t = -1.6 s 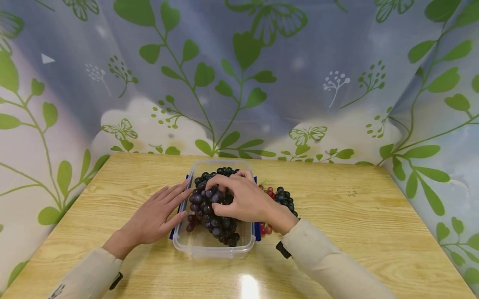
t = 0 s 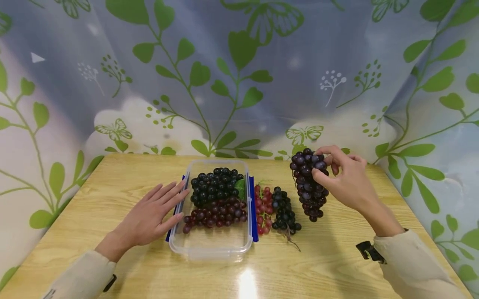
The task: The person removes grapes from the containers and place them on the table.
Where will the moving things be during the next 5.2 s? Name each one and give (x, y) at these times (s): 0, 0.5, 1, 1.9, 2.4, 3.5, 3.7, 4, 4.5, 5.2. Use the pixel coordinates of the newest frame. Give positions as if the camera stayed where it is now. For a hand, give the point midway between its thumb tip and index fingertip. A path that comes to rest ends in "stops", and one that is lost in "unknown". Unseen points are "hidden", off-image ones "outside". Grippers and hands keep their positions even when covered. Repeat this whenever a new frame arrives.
dark purple grape bunch: (310, 182) (323, 206) (313, 211) (307, 210) stops
right hand: (310, 162) (322, 182) (313, 184) (302, 184) (296, 187) (298, 184) (296, 183) (290, 182) unknown

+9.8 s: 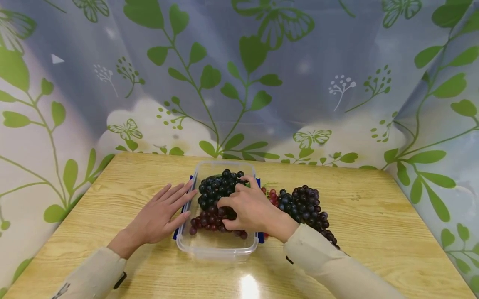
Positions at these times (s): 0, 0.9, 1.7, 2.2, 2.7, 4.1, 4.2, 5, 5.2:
dark red grape bunch: (219, 219) (227, 210) (258, 180) (293, 165) (328, 165) (336, 211) (335, 212) (334, 215) (334, 216)
right hand: (222, 212) (226, 198) (257, 168) (294, 151) (331, 149) (337, 203) (337, 204) (330, 210) (332, 207)

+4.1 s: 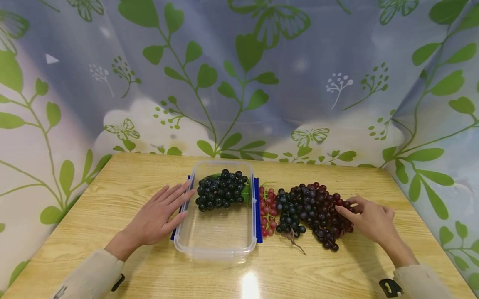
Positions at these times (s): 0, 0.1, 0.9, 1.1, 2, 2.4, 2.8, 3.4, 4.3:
right hand: (336, 201) (335, 202) (329, 208) (330, 206) (333, 191) (319, 187) (308, 184) (291, 180) (259, 173)

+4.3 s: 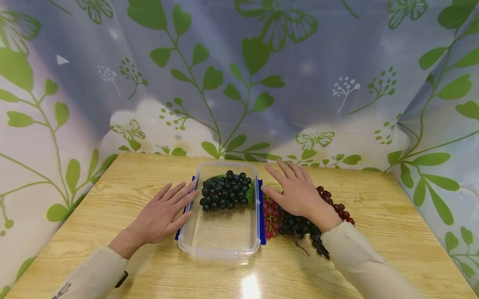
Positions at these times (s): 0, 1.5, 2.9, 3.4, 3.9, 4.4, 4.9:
black grape bunch with green leaves: (227, 190) (227, 190) (225, 193) (225, 194) (225, 191) (226, 187) (238, 182)
right hand: (264, 175) (227, 185) (230, 192) (230, 191) (229, 184) (232, 177) (244, 172)

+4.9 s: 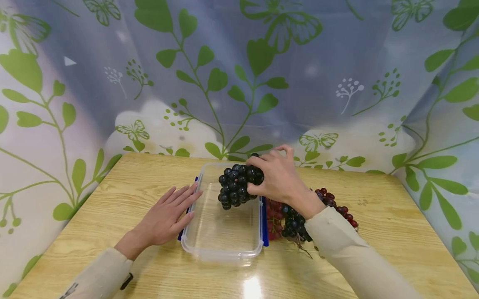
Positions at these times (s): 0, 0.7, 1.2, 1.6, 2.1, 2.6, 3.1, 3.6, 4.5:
black grape bunch with green leaves: (242, 182) (279, 171) (317, 173) (344, 172) (366, 179) (368, 200) (368, 215) (366, 221) (367, 221)
right hand: (247, 173) (289, 159) (322, 161) (349, 161) (371, 167) (372, 186) (374, 206) (370, 216) (374, 219)

